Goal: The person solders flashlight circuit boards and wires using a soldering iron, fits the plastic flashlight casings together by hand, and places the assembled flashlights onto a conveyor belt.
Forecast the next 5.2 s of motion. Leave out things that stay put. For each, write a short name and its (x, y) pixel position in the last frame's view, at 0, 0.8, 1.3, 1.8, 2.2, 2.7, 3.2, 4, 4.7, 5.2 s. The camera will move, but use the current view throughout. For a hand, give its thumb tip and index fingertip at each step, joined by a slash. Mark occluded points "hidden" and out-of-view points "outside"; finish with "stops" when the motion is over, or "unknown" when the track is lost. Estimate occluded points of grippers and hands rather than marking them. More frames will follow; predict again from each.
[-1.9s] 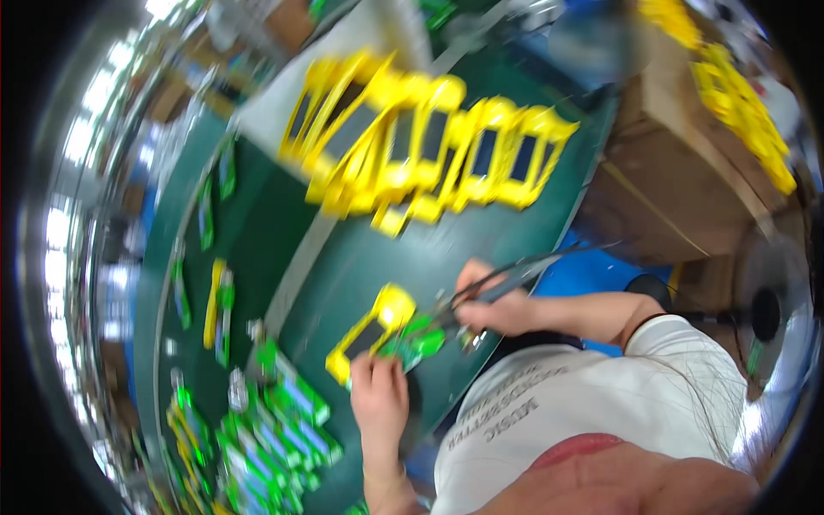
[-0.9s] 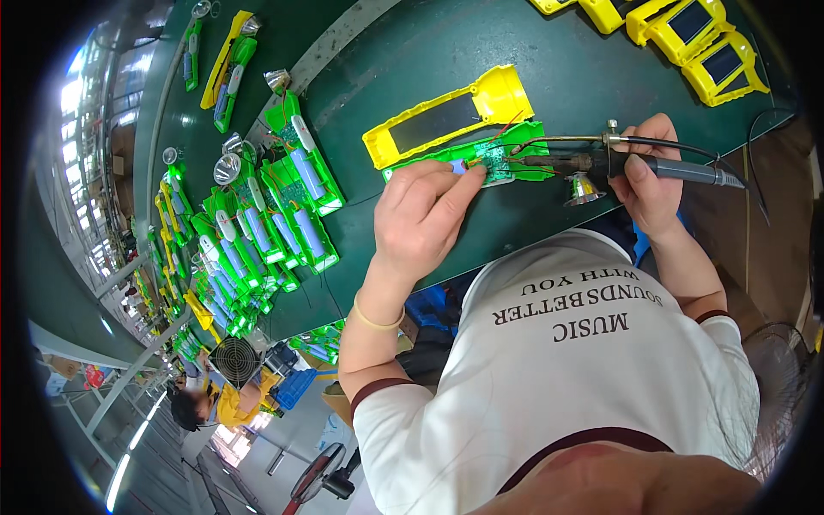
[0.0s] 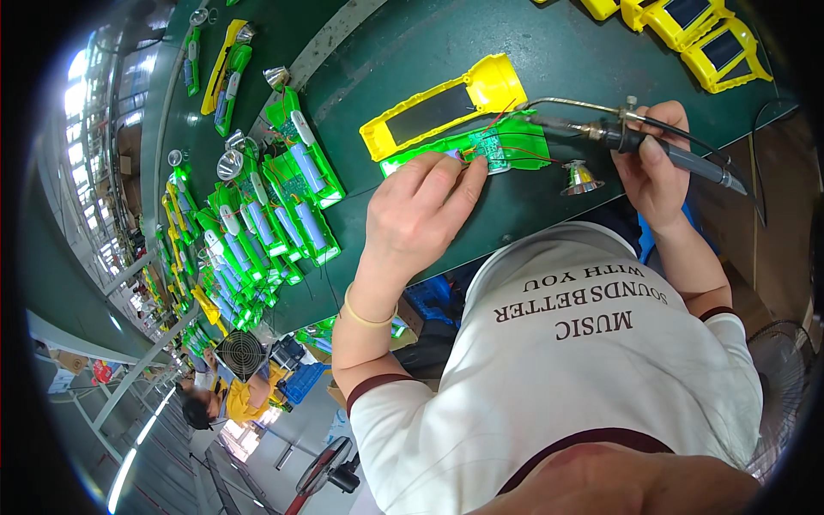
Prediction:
soldering iron: (637, 143) (661, 115) (614, 103) (595, 80) (601, 58) (600, 78) (615, 52) (555, 56) (586, 73) (554, 120)
yellow flashlight casing half: (442, 109) (442, 109) (456, 111) (459, 110) (464, 108) (463, 107) (459, 104) (481, 118) (483, 127) (457, 126)
green flashlight half with circuit board: (472, 149) (476, 169) stops
left hand: (460, 185)/(479, 162) (490, 133)/(491, 128) (462, 129)/(462, 124) (467, 124)/(467, 119) (463, 124)/(462, 115) (469, 122)/(466, 116) (464, 125)/(462, 119) (466, 132)/(462, 122) (405, 164)/(398, 150) (417, 152)/(416, 141)
right hand: (648, 144)/(648, 126) (683, 119)/(668, 109) (602, 98)/(610, 85) (573, 83)/(583, 71) (599, 52)/(598, 45) (578, 78)/(590, 69) (606, 47)/(610, 40) (522, 56)/(529, 51) (573, 67)/(570, 53) (518, 127)/(538, 110)

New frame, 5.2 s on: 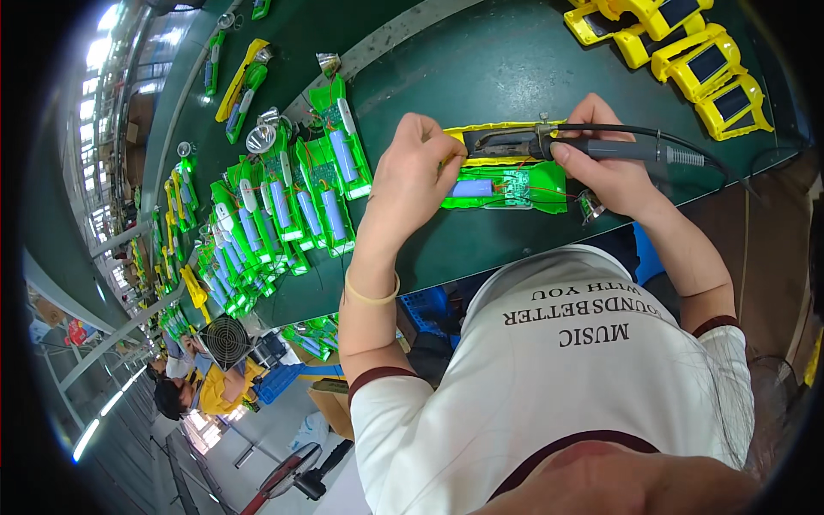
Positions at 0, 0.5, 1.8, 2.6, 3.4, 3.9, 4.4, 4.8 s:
soldering iron: (586, 149) (584, 147) (764, 72) hidden (732, 168) (710, 175) (713, 164) (717, 172)
yellow flashlight casing half: (496, 143) (495, 144) (443, 131) (504, 152) (502, 139) outside outside outside
green flashlight half with circuit board: (496, 188) (496, 188) (496, 188) (509, 189) (496, 171) outside (323, 8) (323, 8)
left hand: (455, 161)/(456, 150) (457, 159)/(457, 149) (430, 149)/(431, 117) (485, 201)/(490, 183) (481, 184)/(468, 139) outside outside outside

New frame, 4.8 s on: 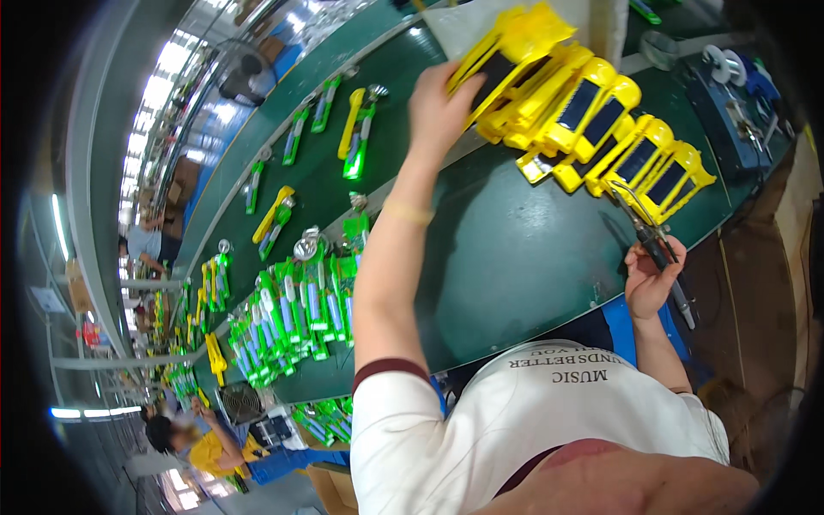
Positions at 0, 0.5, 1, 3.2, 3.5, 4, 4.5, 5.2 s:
soldering iron: (657, 251) (638, 242) (561, 268) (585, 213) (583, 219) (592, 225) (601, 248) (589, 270)
yellow flashlight casing half: (505, 64) (490, 262) (464, 260) stops
yellow flashlight casing half: (500, 59) (499, 201) stops
yellow flashlight casing half: (492, 54) (447, 186) stops
green flashlight half with circuit board: (357, 234) (357, 234) (363, 249) (461, 293) (461, 293) (461, 293) (467, 298) (476, 292)
left hand: (480, 83)/(462, 69) (474, 266)/(433, 197) (379, 264)/(356, 251) (236, 395)/(210, 410) outside (481, 376)/(477, 362) (453, 324)/(436, 282) (462, 311)/(461, 292)
right hand: (682, 271)/(663, 238) (669, 259)/(641, 219) (584, 276)/(560, 248) (607, 209)/(576, 202) (601, 212)/(581, 203) (613, 222)/(589, 211) (609, 243)/(599, 228) (597, 269)/(597, 257)

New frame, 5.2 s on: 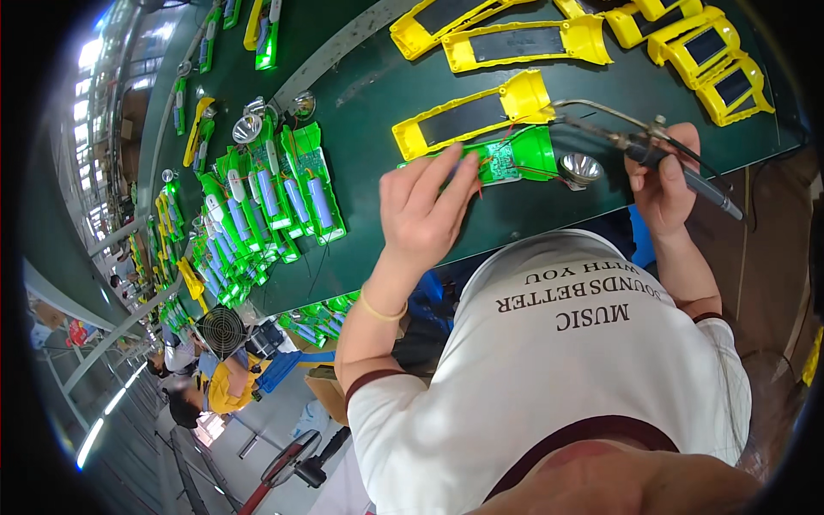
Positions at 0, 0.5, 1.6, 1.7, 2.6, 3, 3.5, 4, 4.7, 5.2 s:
soldering iron: (654, 157) (621, 164) (625, 165) (628, 166) (620, 183) (631, 173) (647, 54) (637, 33) (640, 134) (628, 139)
yellow flashlight casing half: (471, 116) (471, 116) (471, 116) (471, 116) (471, 116) (471, 116) (471, 116) (471, 116) (477, 129) (493, 124)
left hand: (471, 186)/(473, 161) (480, 176)/(480, 166) (485, 181)/(476, 163) (466, 183)/(441, 152) (475, 187)/(487, 173) (477, 183)/(490, 168) (553, 143)/(534, 127) (545, 127)/(533, 131) (494, 144)/(494, 135) (503, 139)/(502, 137)
right hand: (669, 160)/(663, 142) (607, 159)/(624, 149) (617, 165)/(629, 152) (622, 163)/(633, 150) (600, 181)/(619, 168) (631, 176)/(639, 157) (685, 70)/(617, 53) (672, 47)/(615, 22) (647, 128)/(644, 115) (612, 133)/(626, 129)

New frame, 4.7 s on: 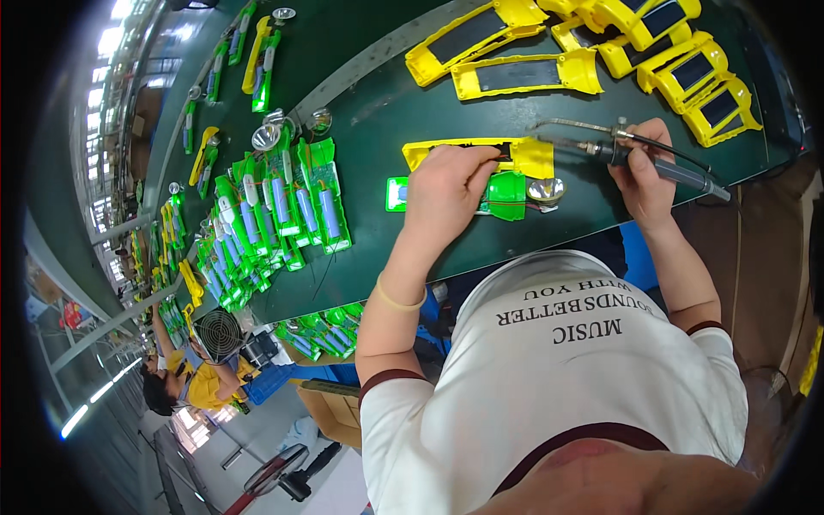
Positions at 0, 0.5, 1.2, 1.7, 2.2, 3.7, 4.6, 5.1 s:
soldering iron: (627, 157) (616, 163) (628, 157) (580, 127) (590, 125) (594, 93) (606, 112) (610, 136)
yellow flashlight casing half: (479, 153) (493, 150) (503, 144) (480, 143) (483, 146) (519, 178) (519, 145) (508, 160)
left hand: (493, 167)/(493, 159) (502, 163)/(501, 161) (502, 156)/(497, 151) (479, 160)/(471, 158) (487, 162)/(480, 158) (477, 179)/(468, 161) (460, 163)/(460, 159) (450, 172)/(448, 166)
right hand: (632, 150)/(631, 140) (602, 156)/(615, 153) (603, 150)/(618, 151) (551, 126)/(547, 108) (575, 125)/(564, 109) (618, 99)/(603, 85) (626, 103)/(615, 90) (598, 129)/(597, 122)

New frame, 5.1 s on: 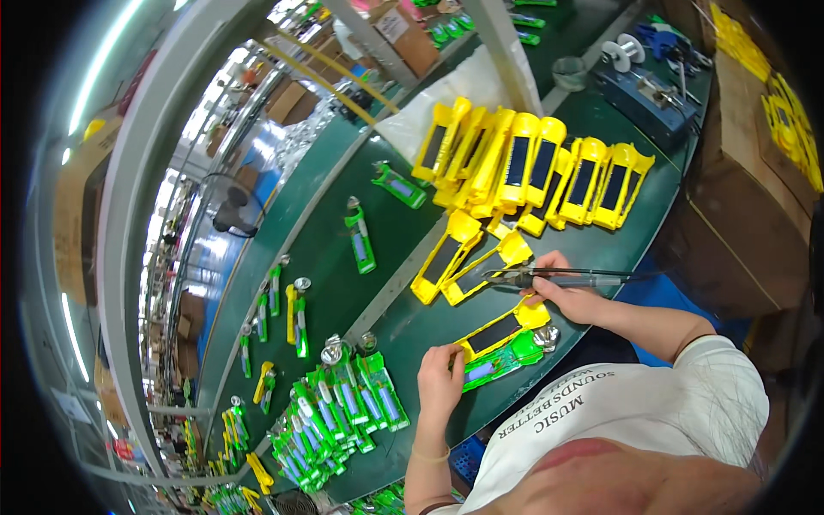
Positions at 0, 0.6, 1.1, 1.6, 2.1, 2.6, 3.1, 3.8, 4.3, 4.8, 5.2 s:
soldering iron: (547, 278) (557, 292) (531, 309) (537, 300) (531, 311) (531, 315) (524, 312) (532, 254) (532, 270) (541, 275) (570, 266)
yellow flashlight casing half: (500, 331) (500, 335) (490, 337) (487, 340) (490, 339) (492, 337) (491, 337) (488, 336) (484, 337) (491, 337) (500, 340)
left hand: (461, 355)/(458, 352) (455, 356)/(452, 354) (465, 355)/(461, 351) (469, 355)/(471, 347) (469, 351)/(467, 350) (469, 354)/(467, 354) (467, 355)/(465, 354) (456, 364)/(453, 361) (456, 364)/(453, 360) (456, 350)/(455, 338) (481, 381)/(475, 357)
right hand: (535, 281)/(537, 274) (542, 298)/(548, 283) (514, 319)/(525, 306) (529, 300)/(539, 294) (523, 315)/(531, 304) (518, 322)/(528, 309) (511, 316)/(524, 306) (523, 251)/(519, 249) (527, 268)/(522, 267) (533, 273)/(528, 271) (557, 258)/(549, 253)

